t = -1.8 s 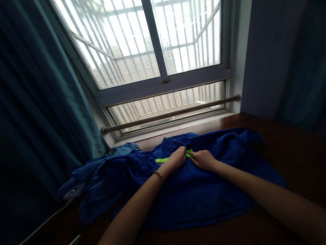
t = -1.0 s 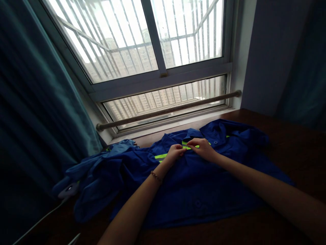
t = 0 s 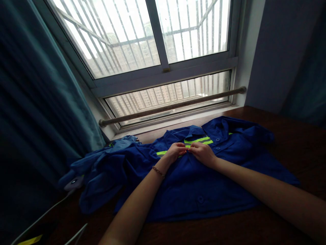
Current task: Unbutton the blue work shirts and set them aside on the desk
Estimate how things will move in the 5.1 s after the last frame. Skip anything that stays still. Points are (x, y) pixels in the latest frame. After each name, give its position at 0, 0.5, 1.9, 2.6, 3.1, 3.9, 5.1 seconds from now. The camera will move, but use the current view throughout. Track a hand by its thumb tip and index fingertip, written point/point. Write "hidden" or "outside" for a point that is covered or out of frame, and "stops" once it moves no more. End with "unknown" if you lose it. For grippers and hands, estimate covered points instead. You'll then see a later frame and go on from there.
left hand: (190, 150)/(186, 148) (191, 148)/(187, 147) (184, 143)/(180, 146) (186, 147)/(188, 149) (188, 148)/(187, 146) (190, 148)/(188, 150) (155, 133)/(151, 133)
right hand: (190, 151)/(189, 152) (192, 151)/(194, 153) (190, 154)/(182, 151) (191, 152)/(191, 154) (191, 153)/(188, 155) (192, 152)/(193, 155) (229, 100)/(231, 99)

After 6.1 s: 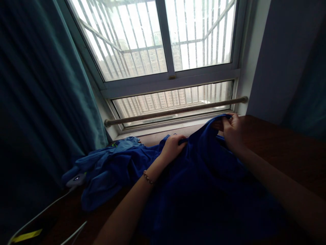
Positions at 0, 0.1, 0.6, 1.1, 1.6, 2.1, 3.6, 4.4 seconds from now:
dark blue work shirt with neon stripes: (201, 177) (202, 177) (199, 177) (203, 177) (199, 179) (197, 182) stops
left hand: (187, 143)/(188, 141) (185, 142)/(184, 143) (178, 145)/(177, 149) (190, 142)/(190, 139) (189, 143)/(189, 145) (190, 148)/(187, 153) (193, 149)/(192, 151) (189, 154)/(192, 152)
right hand: (222, 116)/(225, 115) (223, 116)/(225, 115) (221, 117)/(223, 115) (220, 117)/(221, 114) (194, 144)/(190, 142) (187, 166)/(184, 166) (193, 153)/(194, 156) (191, 155)/(194, 155)

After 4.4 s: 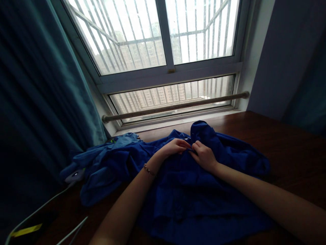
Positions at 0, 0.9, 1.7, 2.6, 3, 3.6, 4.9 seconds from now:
left hand: (188, 150)/(191, 148) (173, 134)/(174, 133) (188, 144)/(185, 145) (189, 146)/(186, 145) (191, 146)/(189, 145) (192, 145)/(194, 144) (192, 145)/(189, 145)
right hand: (191, 151)/(193, 151) (210, 128)/(210, 135) (195, 144)/(192, 141) (190, 149)/(188, 151) (190, 147)/(192, 150) (199, 136)/(198, 135) (189, 150)/(186, 149)

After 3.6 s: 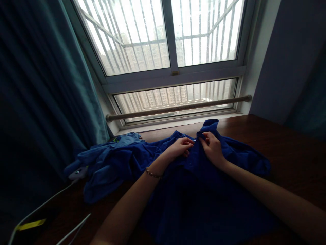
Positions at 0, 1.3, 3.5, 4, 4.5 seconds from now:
dark blue work shirt with neon stripes: (196, 180) (197, 179) (199, 169) (201, 165) (168, 158)
left hand: (195, 147)/(197, 145) (195, 146)/(192, 146) (188, 139)/(187, 131) unknown
right hand: (202, 137)/(201, 136) (192, 151)/(189, 150) (197, 142)/(193, 144) (203, 137)/(199, 138) (203, 135)/(201, 139)

